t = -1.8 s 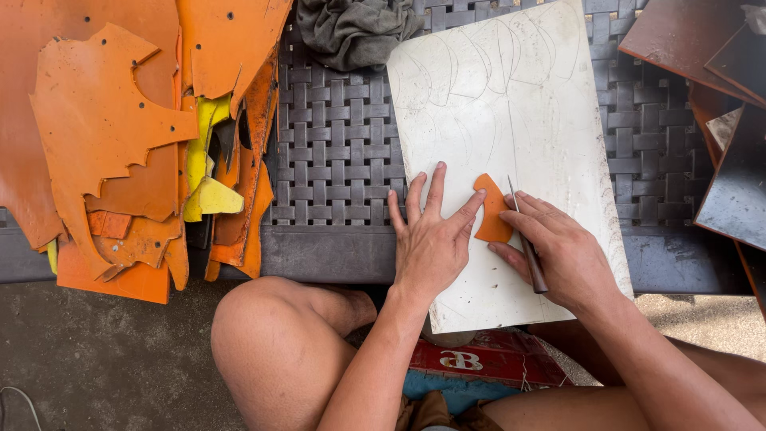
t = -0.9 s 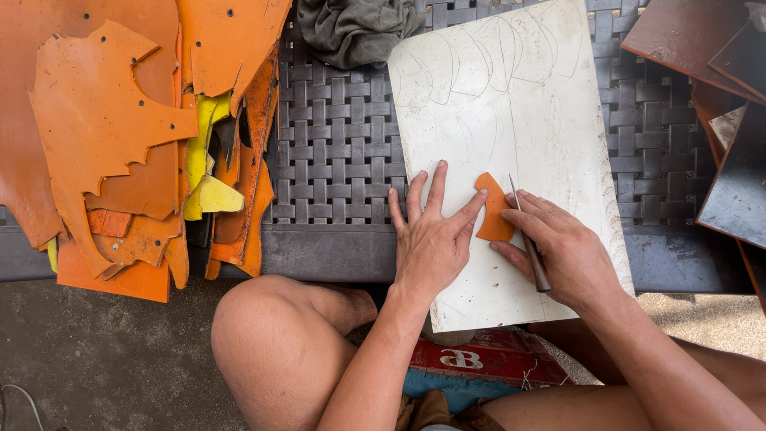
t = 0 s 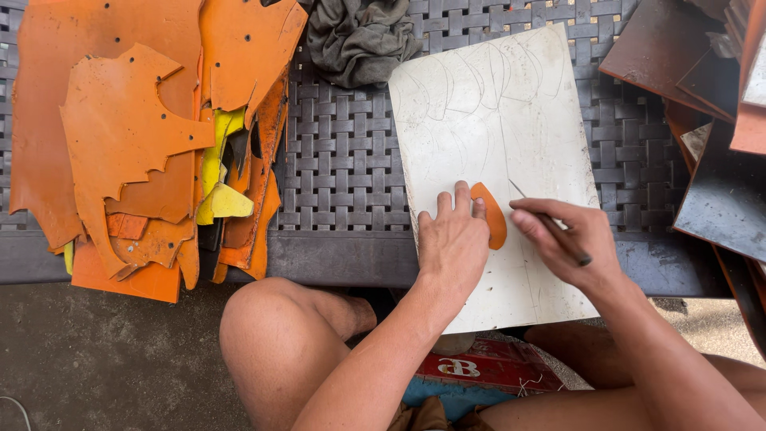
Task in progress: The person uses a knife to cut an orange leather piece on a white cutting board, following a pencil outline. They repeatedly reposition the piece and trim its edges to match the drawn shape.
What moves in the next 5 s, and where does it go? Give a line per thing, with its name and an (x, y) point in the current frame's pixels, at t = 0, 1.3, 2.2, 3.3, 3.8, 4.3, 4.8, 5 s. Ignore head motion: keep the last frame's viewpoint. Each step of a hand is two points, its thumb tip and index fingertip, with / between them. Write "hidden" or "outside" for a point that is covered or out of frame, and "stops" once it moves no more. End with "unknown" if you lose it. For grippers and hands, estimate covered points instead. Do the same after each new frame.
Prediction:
small curved orange template piece: (490, 215) (495, 212) hidden (490, 241) (488, 240) (486, 236) (488, 226) (489, 224)
wooden-handled awl-like knife: (558, 232) (532, 291) (516, 304) (480, 186) (466, 187) (457, 178) (475, 141) (472, 135)
left hand: (470, 239)/(472, 205) (470, 244)/(463, 215) (481, 234)/(484, 229) (499, 242)/(495, 222) (513, 244)/(510, 220) (516, 242)/(512, 213) (514, 241)/(509, 207) (511, 242)/(504, 207)
right hand: (513, 219)/(520, 209) (519, 260)/(512, 253) (483, 283)/(482, 268) (453, 214)/(466, 233) (442, 214)/(464, 232) (443, 188)/(458, 190) (451, 166)/(465, 181) (452, 156)/(465, 171)

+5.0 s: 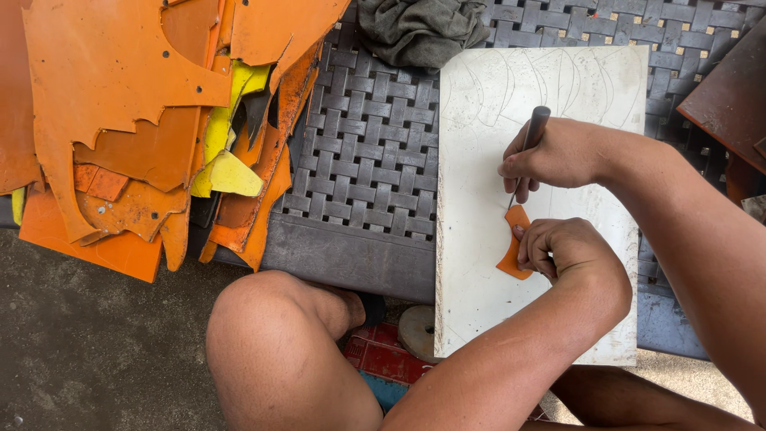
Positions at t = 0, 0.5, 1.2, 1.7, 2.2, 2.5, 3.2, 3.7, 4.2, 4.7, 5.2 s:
small curved orange template piece: (515, 243) (511, 242) (504, 245) (476, 268) (511, 236) (535, 235) (540, 234) stops
wooden-handled awl-like knife: (528, 148) (595, 158) (719, 316) (597, 268) (602, 287) (572, 277) stops
left hand: (536, 267)/(535, 229) (530, 272)/(521, 227) (510, 282)/(478, 249) (449, 254)/(474, 247) (511, 276)/(507, 238) (537, 274)/(531, 237) (529, 263)/(535, 234) (529, 264)/(534, 233) (502, 256)/(534, 230) (504, 257)/(534, 230) (529, 264)/(526, 234)
right hand: (501, 167)/(510, 185) (557, 165)/(549, 185) (680, 277)/(671, 263) (539, 274)/(595, 252) (575, 267)/(578, 243) (524, 296)/(546, 237) (530, 283)/(539, 236) stops

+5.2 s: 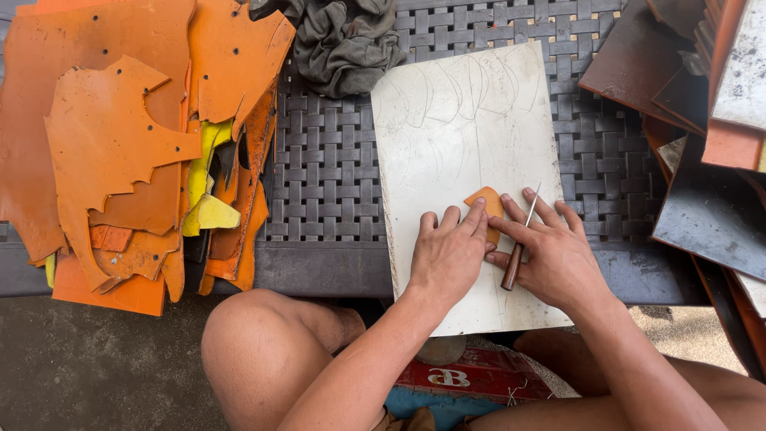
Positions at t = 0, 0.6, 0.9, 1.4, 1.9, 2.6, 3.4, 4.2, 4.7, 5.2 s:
small curved orange template piece: (488, 212) (486, 213) (487, 214) (490, 213) (489, 198) (471, 200) (486, 230) (483, 243) (484, 245) (486, 228)
wooden-handled awl-like knife: (519, 244) (546, 152) (541, 150) (556, 210) (553, 322) (498, 314) (494, 175) (473, 190) (445, 217) (492, 143)
left hand: (485, 243)/(480, 219) (459, 245)/(473, 213) (461, 244)/(474, 213) (465, 248)/(460, 250) (478, 233)/(479, 237) (485, 242)/(494, 237) (506, 243)/(504, 243) (508, 256)/(506, 252) (510, 261)/(507, 252) (495, 240)/(492, 226)
right hand: (485, 263)/(490, 219) (514, 143)/(504, 171) (507, 143)/(499, 170) (524, 187)/(513, 208) (518, 283)/(509, 278) (479, 292)/(482, 285) (455, 186)/(477, 214) (437, 203)/(470, 230) (420, 219)/(461, 215) (456, 151)/(474, 180)

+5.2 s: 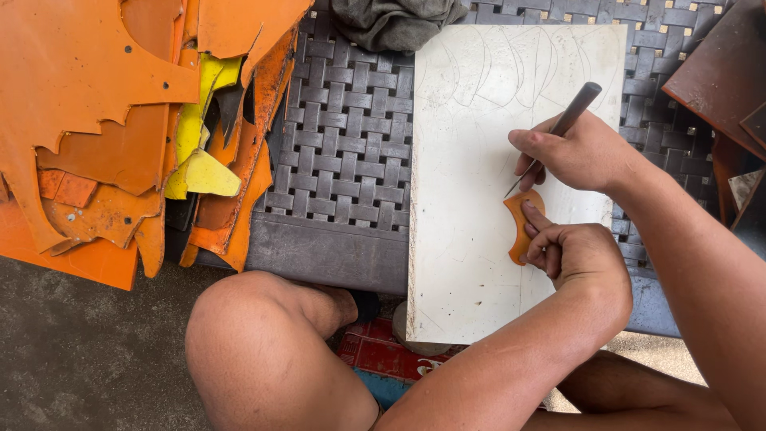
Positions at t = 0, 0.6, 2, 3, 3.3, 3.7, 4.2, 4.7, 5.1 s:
small curved orange template piece: (522, 226) (520, 224) (531, 241) (554, 222) stops
wooden-handled awl-like knife: (558, 132) (572, 120) (582, 284) (574, 261) stops
left hand: (531, 242)/(528, 224) (528, 243)/(523, 227) (521, 265)/(524, 225) unknown
right hand: (512, 134)/(523, 171) (528, 131)/(544, 165) (549, 285)/(565, 240) (550, 259)/(560, 226) stops

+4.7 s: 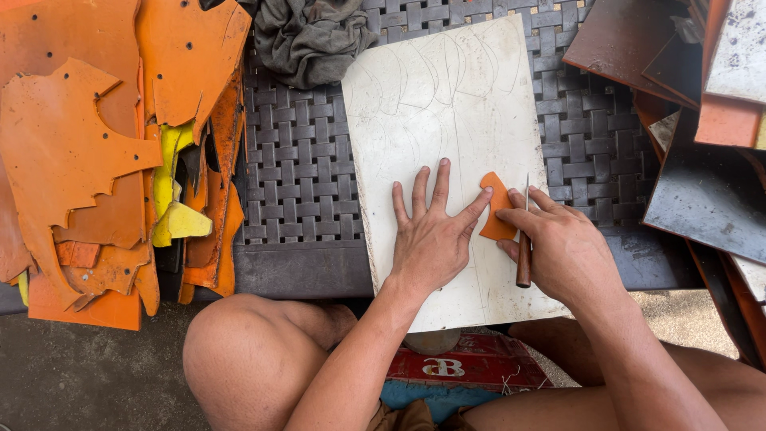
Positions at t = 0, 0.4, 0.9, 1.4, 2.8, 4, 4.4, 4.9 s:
small curved orange template piece: (497, 206) (496, 206) (496, 206) (497, 207) (504, 204) hidden (488, 177) (492, 224)
wooden-handled awl-like knife: (524, 238) (525, 238) (524, 239) (523, 238) (576, 192) (541, 287) (689, 290) (496, 169)
left hand: (474, 222)/(493, 196) (474, 222)/(493, 197) (472, 224)/(493, 197) (490, 236)/(491, 196) (486, 242)/(479, 241) (497, 220)/(498, 217) (497, 228)/(504, 230) (526, 254)/(518, 239)
right hand: (500, 245)/(505, 213) (499, 245)/(504, 213) (500, 245)/(506, 213) (498, 243)/(505, 216) (540, 168)/(523, 190) (509, 250)/(505, 272) (642, 225)/(608, 238) (454, 180)/(478, 208)

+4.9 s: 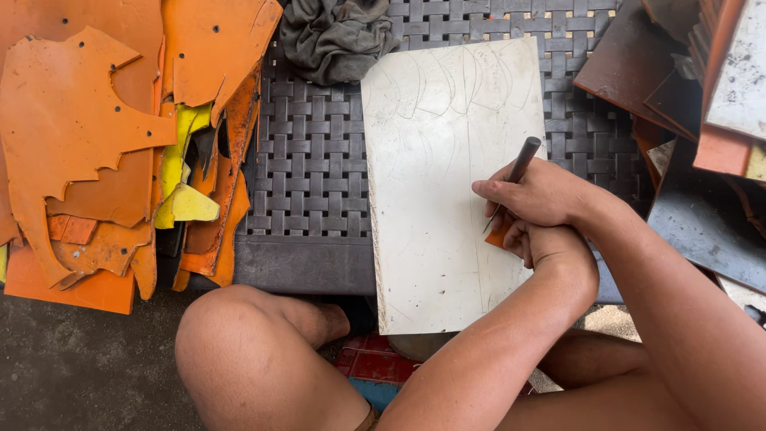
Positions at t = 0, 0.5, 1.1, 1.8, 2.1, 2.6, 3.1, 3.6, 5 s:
small curved orange template piece: (499, 231) (500, 231) (499, 222) (501, 225) (501, 226) (501, 223) (499, 216) (425, 243) (479, 235)
wooden-handled awl-like knife: (513, 177) (512, 183) (503, 153) (505, 136) (506, 136) (521, 128) (595, 160) (550, 288) (567, 247)
white board with traced outlines: (460, 187) (460, 187) (460, 187) (460, 187) (460, 187) (460, 187) (460, 187) (457, 186) (444, 176)
left hand: (530, 262)/(523, 247) (529, 269)/(522, 252) (524, 267)/(517, 251) (526, 268)/(517, 248) (526, 261)/(514, 237) (523, 255)/(511, 238) (523, 256)/(510, 243) (425, 274)/(403, 245) (473, 261)/(469, 226)
right hand: (472, 184)/(491, 213) (468, 198)/(492, 220) (464, 164)/(486, 183) (472, 151)/(494, 171) (473, 154)/(493, 173) (483, 142)/(498, 163) (542, 149)/(541, 158) (525, 278)/(549, 267) (546, 240)/(562, 203)

